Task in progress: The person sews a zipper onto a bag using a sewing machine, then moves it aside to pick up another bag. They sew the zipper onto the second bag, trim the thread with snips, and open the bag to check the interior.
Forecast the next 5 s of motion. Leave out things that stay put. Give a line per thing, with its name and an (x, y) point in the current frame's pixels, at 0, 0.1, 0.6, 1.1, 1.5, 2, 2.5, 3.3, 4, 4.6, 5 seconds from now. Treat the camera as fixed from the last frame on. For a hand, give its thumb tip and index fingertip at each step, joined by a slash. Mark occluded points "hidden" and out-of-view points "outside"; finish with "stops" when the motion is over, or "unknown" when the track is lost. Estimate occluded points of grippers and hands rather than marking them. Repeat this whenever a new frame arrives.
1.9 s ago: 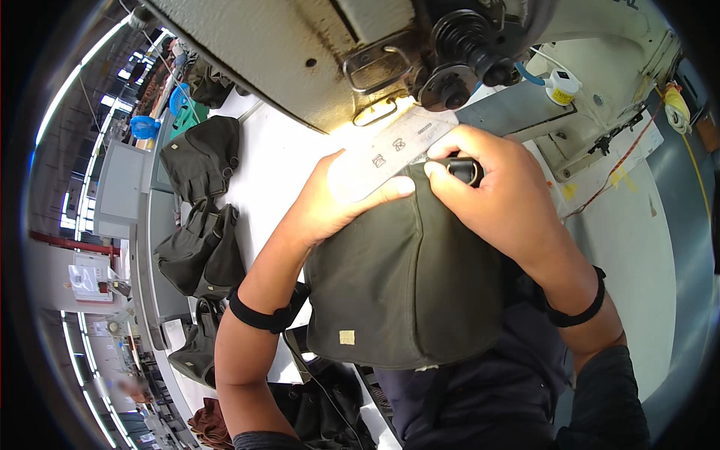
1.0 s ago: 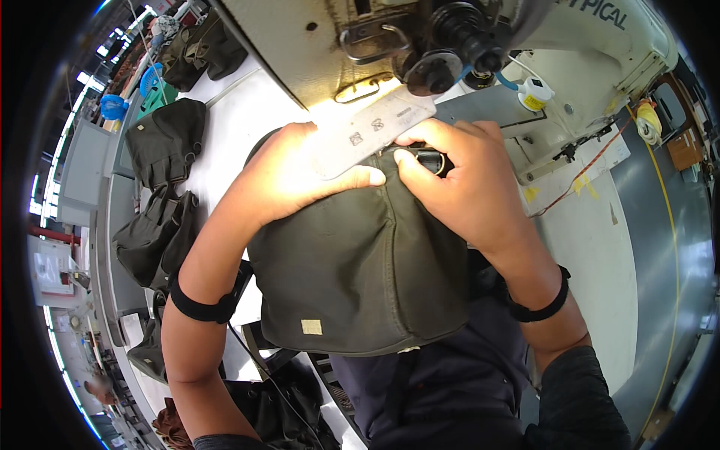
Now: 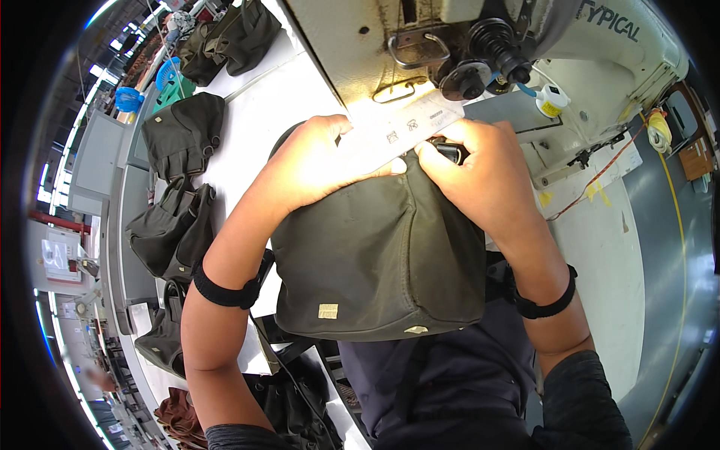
olive green zippered handbag: (377, 242) (376, 244) (372, 242) (372, 242) (367, 241) (306, 188) (308, 181) stops
left hand: (395, 172)/(382, 141) (395, 175)/(377, 140) (399, 177)/(369, 140) (401, 175)/(365, 142) (384, 166)/(364, 130) (378, 263)/(389, 183) (376, 234)/(386, 169) (360, 219)/(373, 159) (378, 231)/(388, 169) (383, 225)/(389, 167) (392, 216)/(385, 158)
right hand: (430, 148)/(432, 145) (430, 149)/(434, 146) (427, 148)/(429, 146) (427, 150)/(429, 148) (425, 161)/(429, 145) (401, 196)/(387, 189) (419, 173)/(399, 198) (385, 192)/(378, 192) (403, 196)/(387, 175) (412, 186)/(394, 173) (412, 184)/(397, 172)

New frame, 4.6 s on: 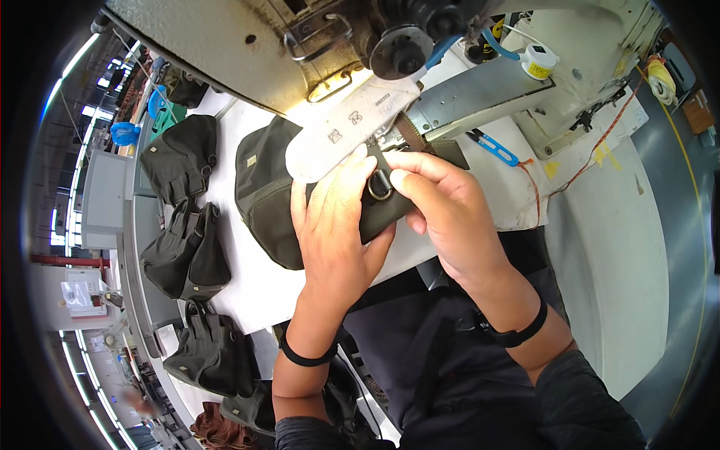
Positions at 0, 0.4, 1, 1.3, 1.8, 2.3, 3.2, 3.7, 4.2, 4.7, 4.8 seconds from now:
olive green zippered handbag: (290, 189) (292, 189) (298, 189) (297, 199) (292, 205) (291, 193) (299, 181) (314, 183) (301, 177) (297, 172) (297, 170)
left hand: (380, 220)/(372, 161) (388, 209)/(367, 152) (385, 185)/(360, 163) (380, 186)/(365, 176) (379, 185)/(366, 180) (368, 165)/(355, 160) (359, 183)/(355, 163) (380, 208)/(383, 181) (384, 213)/(384, 180) (377, 207)/(378, 170) (369, 204)/(369, 164)
right hand: (399, 176)/(380, 165) (399, 175)/(383, 165) (409, 194)/(395, 179) (400, 204)/(402, 192) (403, 206)/(413, 202) (399, 177)/(406, 186) (407, 185)/(399, 170) (407, 184)/(402, 196) (411, 179)/(394, 180) (404, 161)/(395, 177) (402, 155)/(395, 175)

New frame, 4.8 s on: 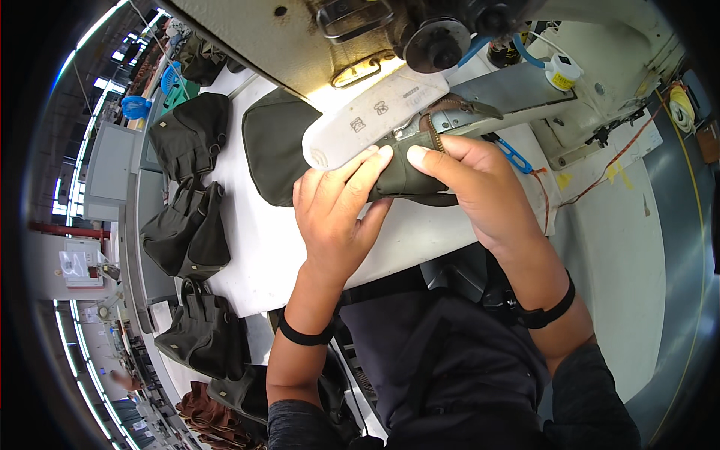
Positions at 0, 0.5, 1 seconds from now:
olive green zippered handbag: (309, 155) (312, 143) (312, 129)
left hand: (379, 196)/(384, 156) (373, 194)/(381, 149) (364, 178)/(382, 151)
right hand: (419, 150)/(410, 169) (425, 145)/(414, 166) (440, 133)/(424, 118)

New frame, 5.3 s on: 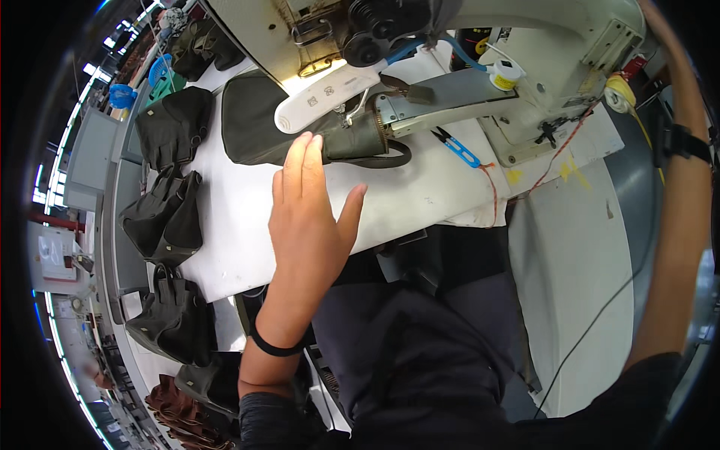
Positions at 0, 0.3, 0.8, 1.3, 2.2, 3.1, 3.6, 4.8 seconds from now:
olive green zippered handbag: (287, 124) (295, 114) (345, 130) (344, 119) (345, 127) (336, 124) (368, 126) (323, 93)
left hand: (355, 189)/(320, 139) (397, 165)/(316, 127) (351, 151)/(323, 94) (331, 156)/(343, 133) (328, 159)/(341, 136) (330, 157)/(344, 137) (335, 162)/(344, 142) (342, 162)/(327, 120)

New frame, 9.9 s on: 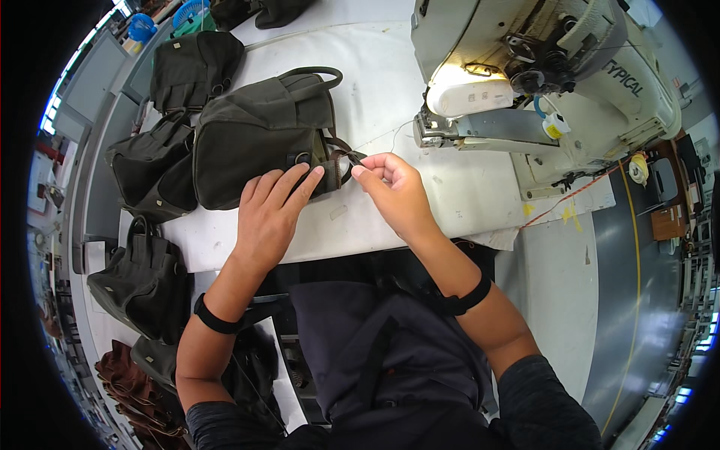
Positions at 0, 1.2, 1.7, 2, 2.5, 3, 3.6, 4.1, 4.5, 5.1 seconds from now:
olive green zippered handbag: (264, 139) (241, 168) (240, 170) (239, 173) (241, 169) (239, 170) (243, 176) (243, 179) (265, 205) (274, 208)
blue thread snips: (356, 163) (474, 177) (477, 174) stops
left hand: (291, 199)/(318, 168) (225, 261)/(189, 248) (210, 271)/(189, 254) (204, 270)/(188, 256) (192, 270)/(137, 247) (190, 257)/(164, 255) (188, 264)/(162, 262) (203, 285)/(192, 290) (266, 321)/(262, 331) (275, 336)/(272, 335)
right hand: (354, 170)/(357, 168) (460, 173)/(468, 165) (464, 171)/(472, 164) stops

